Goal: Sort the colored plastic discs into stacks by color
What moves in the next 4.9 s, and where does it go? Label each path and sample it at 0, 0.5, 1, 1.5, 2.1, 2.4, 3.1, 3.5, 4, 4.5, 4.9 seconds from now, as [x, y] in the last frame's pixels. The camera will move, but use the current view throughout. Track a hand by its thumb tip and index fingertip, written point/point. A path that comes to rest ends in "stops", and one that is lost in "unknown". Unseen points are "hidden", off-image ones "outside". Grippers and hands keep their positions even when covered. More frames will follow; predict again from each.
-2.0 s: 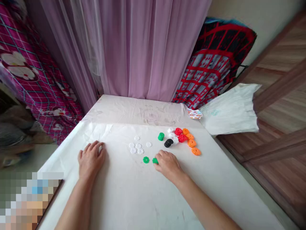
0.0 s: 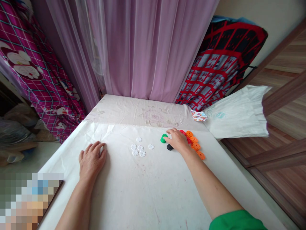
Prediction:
white plastic disc: [151, 146] [151, 149] [171, 160] [180, 140] [178, 136] [178, 136] [179, 139] [187, 142] [180, 142] [179, 143] hidden
right hand: [166, 136]/[166, 133] [151, 150]/[149, 147] [170, 162]/[169, 156] [182, 141]/[181, 136] [179, 137]/[176, 133] [179, 138]/[177, 134] [179, 140]/[178, 136] [186, 143]/[184, 140] [181, 143]/[179, 137] [183, 147]/[175, 141] [182, 146]/[176, 143]

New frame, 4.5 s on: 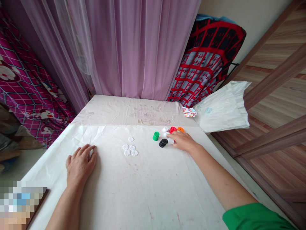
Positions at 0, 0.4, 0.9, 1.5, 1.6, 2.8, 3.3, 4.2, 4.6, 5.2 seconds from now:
white plastic disc: [134, 153] [134, 153] [134, 153] [135, 154] [140, 155] [142, 157] hidden hidden hidden hidden
white plastic disc: [132, 148] [132, 148] [132, 148] [132, 148] [132, 148] [132, 148] [134, 150] [172, 140] hidden hidden
white plastic disc: [131, 139] [131, 139] [131, 139] [131, 139] [131, 139] [131, 139] [131, 139] [131, 139] [131, 139] [140, 151]
right hand: [174, 144]/[167, 138] [173, 143]/[168, 141] [167, 139]/[163, 140] [137, 157]/[137, 154] [141, 158]/[140, 154] [140, 159]/[138, 153] [135, 153]/[134, 151] [174, 141]/[174, 139] [142, 150]/[139, 146] [140, 154]/[141, 150]

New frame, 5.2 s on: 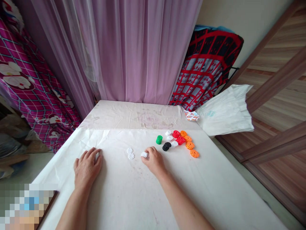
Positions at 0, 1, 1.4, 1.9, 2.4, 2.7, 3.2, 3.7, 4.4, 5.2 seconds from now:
white plastic disc: [131, 156] [131, 156] [131, 156] [143, 162] [142, 162] [143, 163] [176, 143] [175, 142] [175, 142] hidden
white plastic disc: [130, 151] [130, 151] [130, 151] [130, 151] [130, 151] [130, 151] [130, 151] [130, 151] [133, 154] [175, 143]
right hand: [144, 158]/[145, 154] [167, 158]/[165, 159] [129, 160]/[132, 155] [146, 166]/[144, 160] [142, 166]/[143, 159] [143, 166]/[143, 162] [177, 145]/[178, 143] [177, 148]/[175, 148] [131, 157]/[132, 153] [180, 142]/[181, 139]

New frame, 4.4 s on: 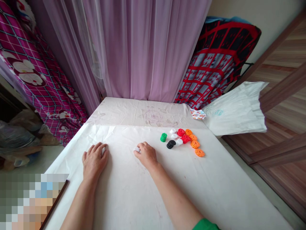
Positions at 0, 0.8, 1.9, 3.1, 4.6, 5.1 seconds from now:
white plastic disc: [137, 149] [179, 140] [179, 140] hidden hidden hidden
pile of colored plastic discs: [185, 139] [185, 139] [187, 137] [153, 164] [150, 161] [149, 172]
left hand: [106, 149]/[105, 145] [106, 148]/[105, 145] [138, 128]/[138, 127] [143, 172]/[142, 154] [133, 145]/[133, 140] [145, 200]/[140, 171]
right hand: [135, 152]/[136, 149] [185, 140]/[185, 137] [183, 124]/[175, 126] [177, 150]/[179, 143] [172, 136]/[170, 131] [162, 173]/[162, 159]

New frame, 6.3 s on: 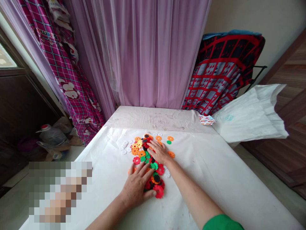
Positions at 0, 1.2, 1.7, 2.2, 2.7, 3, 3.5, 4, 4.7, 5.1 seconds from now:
pile of colored plastic discs: [149, 162] [150, 165] [149, 150] [150, 148] [147, 151] stops
white plastic disc: hidden hidden hidden hidden [164, 159] [164, 159] [179, 160] stops
white plastic disc: hidden hidden hidden hidden hidden hidden [168, 163] [168, 164] [180, 162] [179, 161]
left hand: [155, 195]/[156, 170] [142, 161]/[137, 144] [147, 161]/[142, 149] [151, 168]/[146, 152] [116, 157]/[117, 151] [118, 150]/[119, 145] [120, 149]/[120, 145] stops
right hand: [148, 148]/[146, 143] [161, 172]/[164, 157] [157, 152]/[155, 148] [169, 161]/[165, 153] [169, 167]/[166, 163] [164, 162]/[164, 156] [178, 162]/[179, 159] [168, 167]/[169, 162] [181, 164]/[181, 162] [179, 164]/[180, 160]

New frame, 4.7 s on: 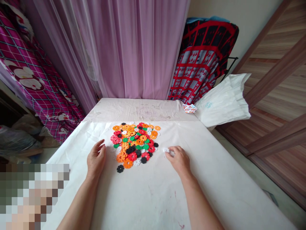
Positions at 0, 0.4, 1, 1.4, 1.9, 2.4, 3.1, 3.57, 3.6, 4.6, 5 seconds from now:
white plastic disc: hidden hidden hidden [156, 147] [172, 145] [167, 149] stops
black plastic disc: [144, 160] [144, 160] [144, 160] [144, 160] [144, 160] [144, 160] [144, 160] [144, 160] [144, 160] [164, 147] [168, 141]
right hand: [167, 151]/[168, 149] [166, 152]/[167, 148] [162, 150]/[156, 148] [155, 149]/[155, 144] [169, 146]/[170, 144] [166, 151]/[167, 148] [166, 151]/[167, 148] [160, 151]/[158, 149] [157, 152]/[154, 150] [163, 149]/[163, 143] [167, 142]/[168, 141]

